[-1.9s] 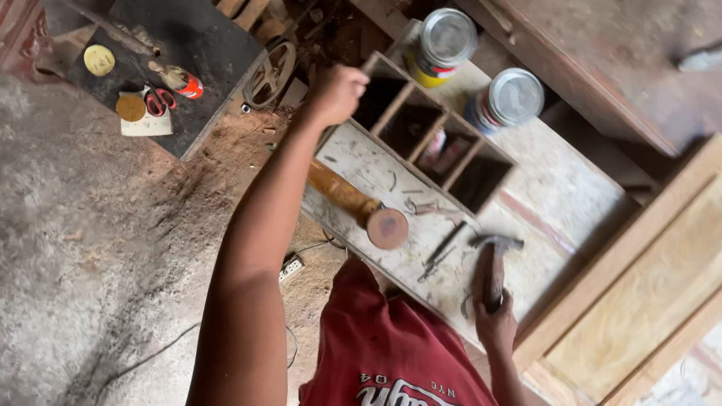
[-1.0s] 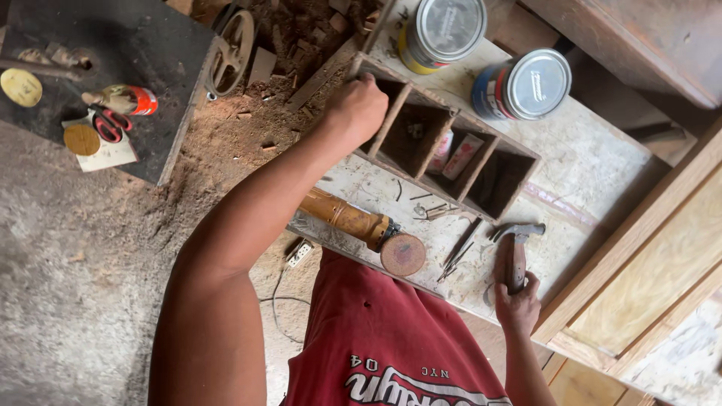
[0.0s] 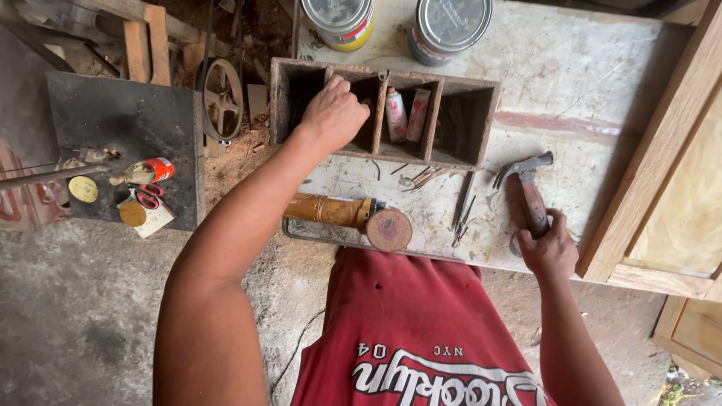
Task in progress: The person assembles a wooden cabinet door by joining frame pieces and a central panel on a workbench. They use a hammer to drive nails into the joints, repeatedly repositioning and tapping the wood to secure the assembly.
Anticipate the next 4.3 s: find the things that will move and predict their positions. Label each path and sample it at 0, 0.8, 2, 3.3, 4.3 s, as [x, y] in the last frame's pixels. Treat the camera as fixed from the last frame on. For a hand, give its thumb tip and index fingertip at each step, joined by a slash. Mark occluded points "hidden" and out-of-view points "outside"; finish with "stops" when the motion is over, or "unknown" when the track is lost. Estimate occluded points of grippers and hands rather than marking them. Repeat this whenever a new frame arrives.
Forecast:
left hand: [356, 111]/[352, 119] [361, 107]/[357, 116] [340, 120]/[340, 125] [351, 118]/[352, 122] [359, 125]/[359, 131]

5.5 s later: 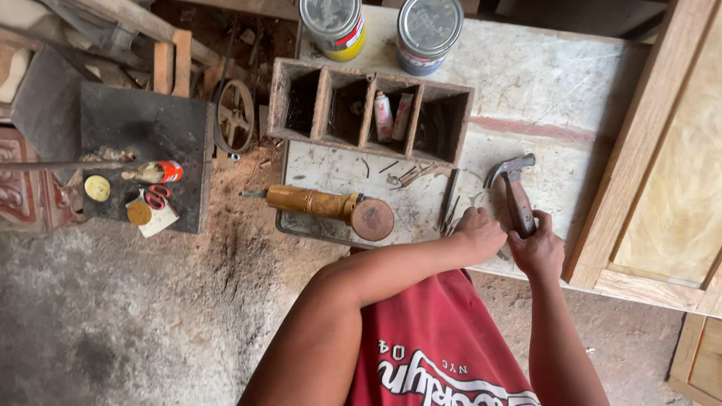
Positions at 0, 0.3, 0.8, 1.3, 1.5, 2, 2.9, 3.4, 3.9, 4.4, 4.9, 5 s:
claw hammer with wooden handle: [517, 197] [520, 199] [525, 200] [526, 201] [525, 201] [526, 198] [524, 201] [514, 186] [523, 197] [544, 197] [536, 195] [536, 192]
left hand: [489, 246]/[483, 244] [445, 171]/[441, 171] [356, 107]/[348, 109] [351, 108]/[347, 114] [346, 116]/[349, 117] [348, 108]/[354, 118] [347, 124]/[347, 125] [469, 227]/[467, 234] [463, 202]/[475, 195] [371, 108]/[366, 112] stops
right hand: [513, 233]/[536, 215] [513, 236]/[537, 218] [517, 237]/[542, 219] [517, 237]/[541, 220] [516, 236]/[541, 218] [520, 232]/[544, 214] [518, 236]/[541, 218] [511, 223]/[531, 205] [520, 229]/[542, 210] [533, 227]/[559, 210] [524, 223]/[551, 208] [523, 223]/[550, 206]

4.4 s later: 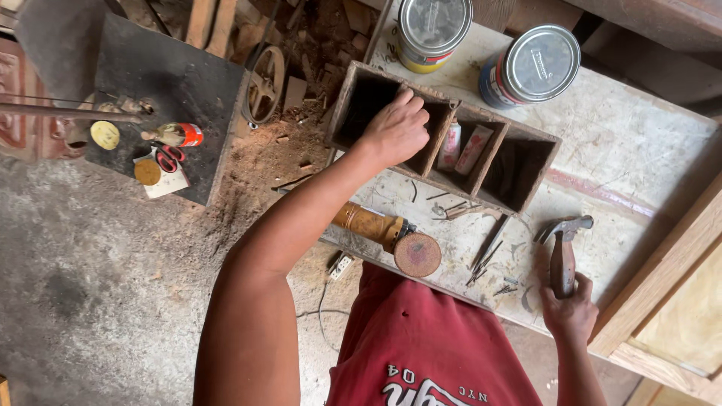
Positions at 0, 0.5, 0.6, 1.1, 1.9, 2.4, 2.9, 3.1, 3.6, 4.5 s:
claw hammer with wooden handle: [563, 257] [556, 253] [557, 251] [554, 248] outside outside [640, 404] [637, 396] [632, 379] [619, 370]
small metal nail: hidden hidden hidden [535, 268] outside hidden hidden hidden outside outside
left hand: [417, 134]/[409, 136] [414, 134]/[406, 137] [414, 135]/[407, 139] [428, 166]/[429, 164] [546, 372]/[552, 358] [565, 331]/[566, 329] [568, 326]/[572, 326] [569, 323]/[573, 324] [572, 323]/[576, 320] [560, 316]/[565, 310]
right hand: [545, 285]/[574, 273] [537, 279]/[568, 269] [537, 280]/[567, 268] [539, 282]/[568, 270] outside outside outside outside [617, 400]/[659, 380] [615, 397]/[627, 375]

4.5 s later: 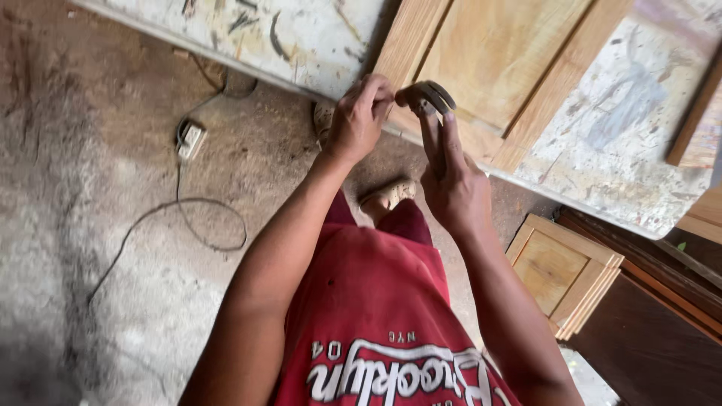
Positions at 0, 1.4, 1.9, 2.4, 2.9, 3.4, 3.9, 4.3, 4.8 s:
claw hammer with wooden handle: [433, 126] [416, 125] [419, 131] [437, 128] [441, 116] [430, 145] [415, 124] [418, 157] [445, 202]
small metal nail: [394, 98] [357, 133] [357, 133] [357, 133] [357, 133] hidden hidden hidden hidden
left hand: [386, 100]/[386, 85] [406, 136]/[354, 81] [406, 136]/[353, 82] [404, 132]/[354, 80] [407, 133]/[355, 80] [407, 120]/[358, 65] [406, 124]/[354, 73] [405, 139]/[358, 82] [260, 31]/[261, 40]
right hand: [438, 173]/[436, 123] [429, 159]/[419, 112] [435, 164]/[426, 118] [441, 159]/[430, 111] [441, 159]/[431, 111] [437, 171]/[422, 107] [430, 171]/[432, 114] [419, 179]/[412, 121] [425, 224]/[462, 181]

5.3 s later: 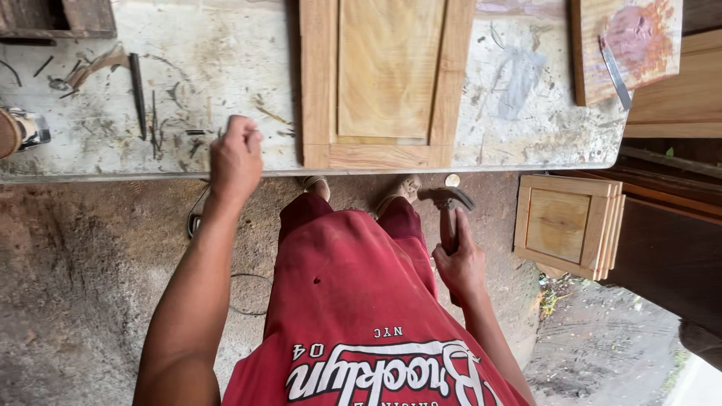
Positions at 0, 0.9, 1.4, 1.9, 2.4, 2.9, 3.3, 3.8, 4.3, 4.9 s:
claw hammer with wooden handle: [449, 221] [499, 217] [487, 181] [463, 170] [492, 179] [484, 183] [480, 173] [459, 173] [455, 161] [470, 160]
left hand: [257, 129]/[253, 121] [430, 158]/[432, 153] [428, 155]/[429, 139] [426, 156]/[428, 139] [412, 177]/[416, 123] [415, 170]/[416, 119] [404, 162]/[412, 118] [410, 166]/[406, 117] [406, 157]/[407, 116] [403, 161]/[402, 115]
right hand: [440, 247]/[464, 208] [494, 237]/[512, 202] [485, 204]/[507, 172] [477, 203]/[487, 158] [486, 211]/[507, 170] [479, 211]/[496, 168] [487, 201]/[501, 165] [468, 199]/[470, 160] [473, 195]/[468, 156] [475, 188]/[483, 156]

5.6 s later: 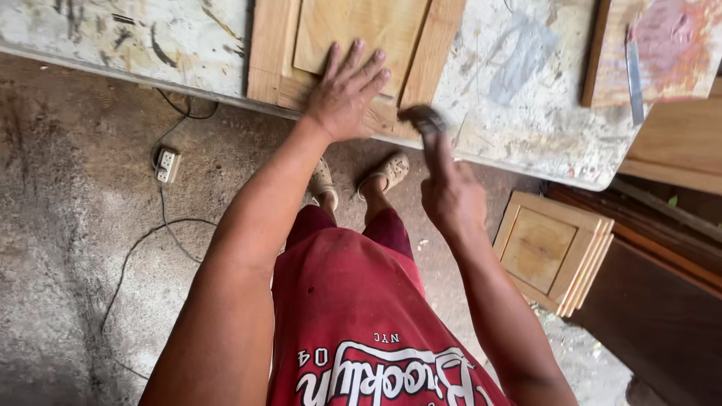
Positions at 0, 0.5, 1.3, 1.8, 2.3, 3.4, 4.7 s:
claw hammer with wooden handle: [432, 144] [436, 153] [463, 135] [510, 137] stops
wooden panel cabinet door: [359, 45] [359, 45] outside [472, 112] outside outside hidden
left hand: [379, 119]/[387, 70] [373, 127]/[383, 73] [425, 130]/[425, 79] unknown
right hand: [439, 181]/[450, 125] [437, 182]/[435, 130] [453, 135]/[461, 100] [426, 122]/[429, 110] [426, 100]/[425, 109] [514, 47]/[536, 24] unknown

